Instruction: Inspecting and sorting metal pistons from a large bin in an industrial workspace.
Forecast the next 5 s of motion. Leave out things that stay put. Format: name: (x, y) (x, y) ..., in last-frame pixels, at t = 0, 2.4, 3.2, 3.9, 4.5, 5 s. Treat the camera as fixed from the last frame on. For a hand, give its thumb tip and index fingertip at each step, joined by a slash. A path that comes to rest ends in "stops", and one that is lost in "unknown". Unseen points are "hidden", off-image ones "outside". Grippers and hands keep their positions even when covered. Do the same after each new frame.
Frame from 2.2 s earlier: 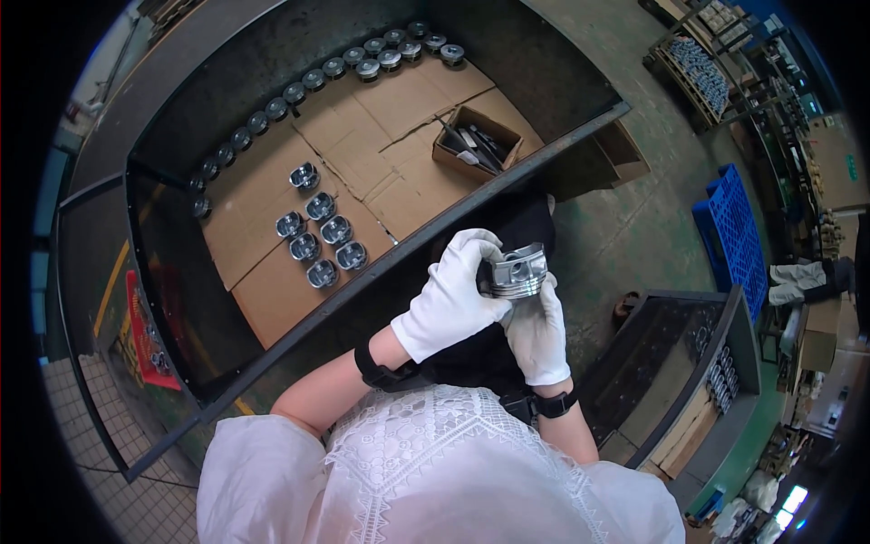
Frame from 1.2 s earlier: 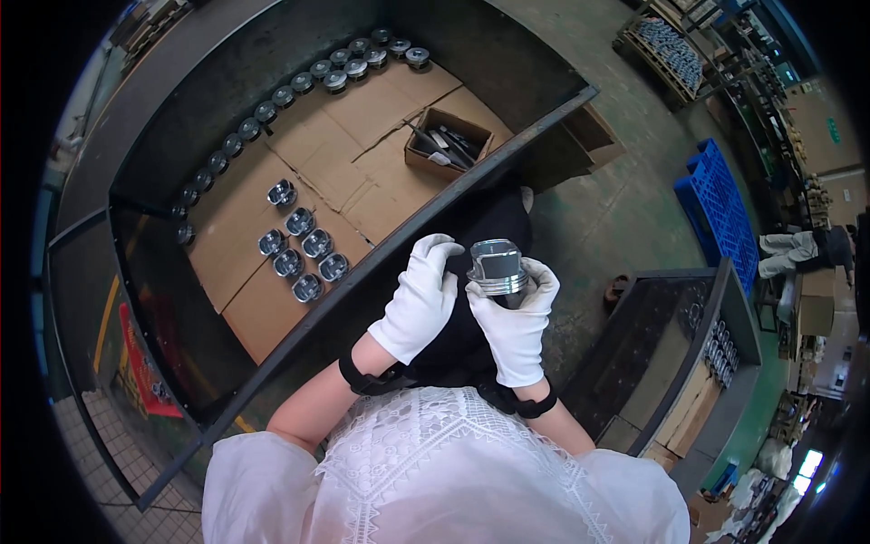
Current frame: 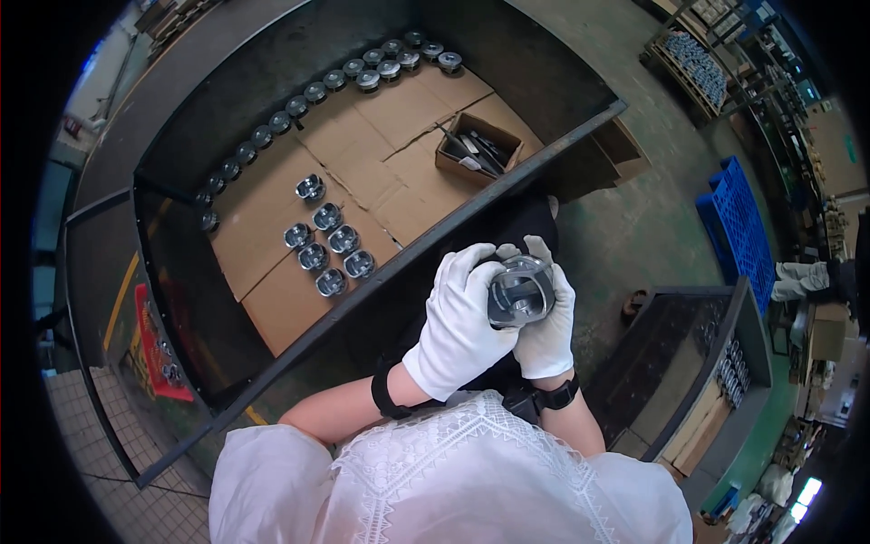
silver metal piston: (521, 291) (286, 215) stops
silver metal piston: (208, 220) (240, 220) (386, 252) (497, 265) (524, 277) (525, 283)
left hand: (511, 311)/(503, 266) (243, 215)/(235, 217) (379, 266)/(364, 239) (494, 311)/(476, 256) (514, 322)/(503, 284) (505, 288)/(501, 279)
right hand: (561, 265)/(528, 240) (426, 224)/(411, 207) (434, 247)/(430, 209) (522, 274)/(531, 258) (541, 285)/(551, 279) (543, 293)/(551, 289)

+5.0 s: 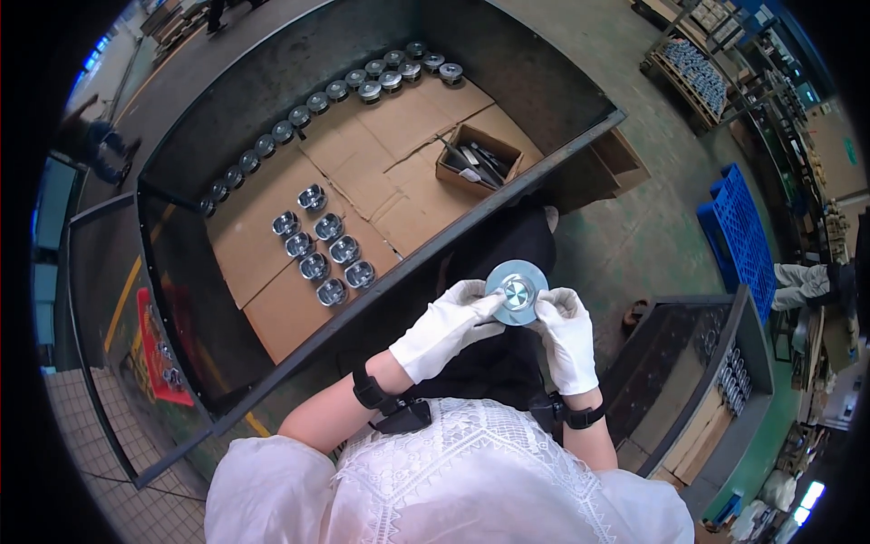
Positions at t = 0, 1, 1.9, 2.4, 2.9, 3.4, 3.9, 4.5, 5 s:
silver metal piston: (517, 292) (509, 283) (509, 292) (526, 275) (530, 289) (519, 284) (511, 282) (516, 281) (520, 278)
left hand: (498, 297)/(495, 288) (479, 278)/(491, 284) (472, 248)/(484, 257) (521, 301)/(496, 261) (531, 310)/(520, 274) (503, 297)/(497, 264) (512, 298)/(500, 264) (514, 307)/(507, 271) (499, 298)/(493, 264)
right hand: (537, 301)/(545, 297) (525, 288)/(531, 275) (523, 295)/(535, 284) (564, 288)/(536, 273) (555, 289)/(518, 278) (550, 294)/(545, 271) (552, 283)/(516, 270) (553, 280)/(523, 271) (534, 298)/(541, 264)

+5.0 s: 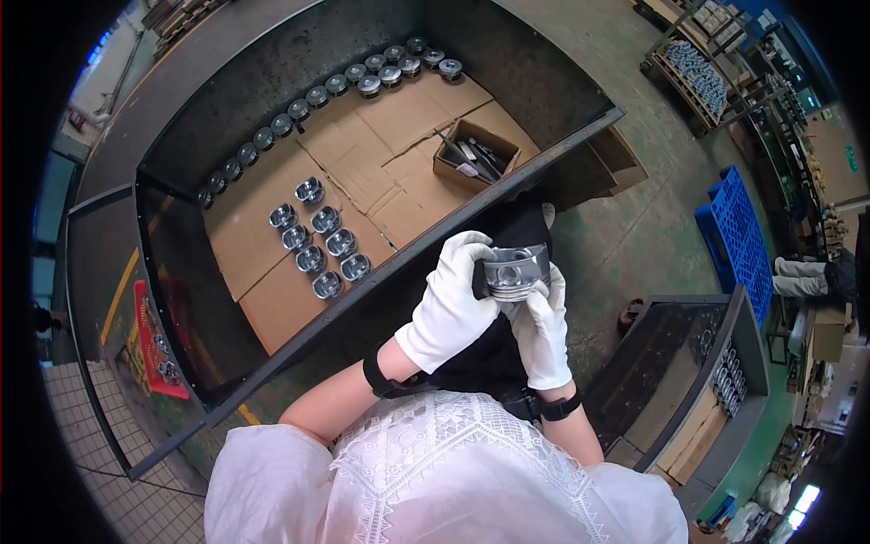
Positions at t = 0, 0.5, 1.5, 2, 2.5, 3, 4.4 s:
silver metal piston: (515, 272) (516, 275) (519, 276) (525, 285) (537, 303) (356, 265) (303, 180)
left hand: (494, 291)/(488, 257) (489, 290)/(490, 257) (473, 281)/(479, 263) (526, 312)/(505, 260) (537, 325)/(524, 275) (347, 283)/(339, 241) (283, 143)/(284, 136)
right hand: (529, 292)/(537, 259) (489, 298)/(542, 265) (491, 288)/(544, 272) (562, 280)/(532, 264) (563, 277)/(528, 254) (454, 274)/(436, 239) (427, 213)/(415, 193)

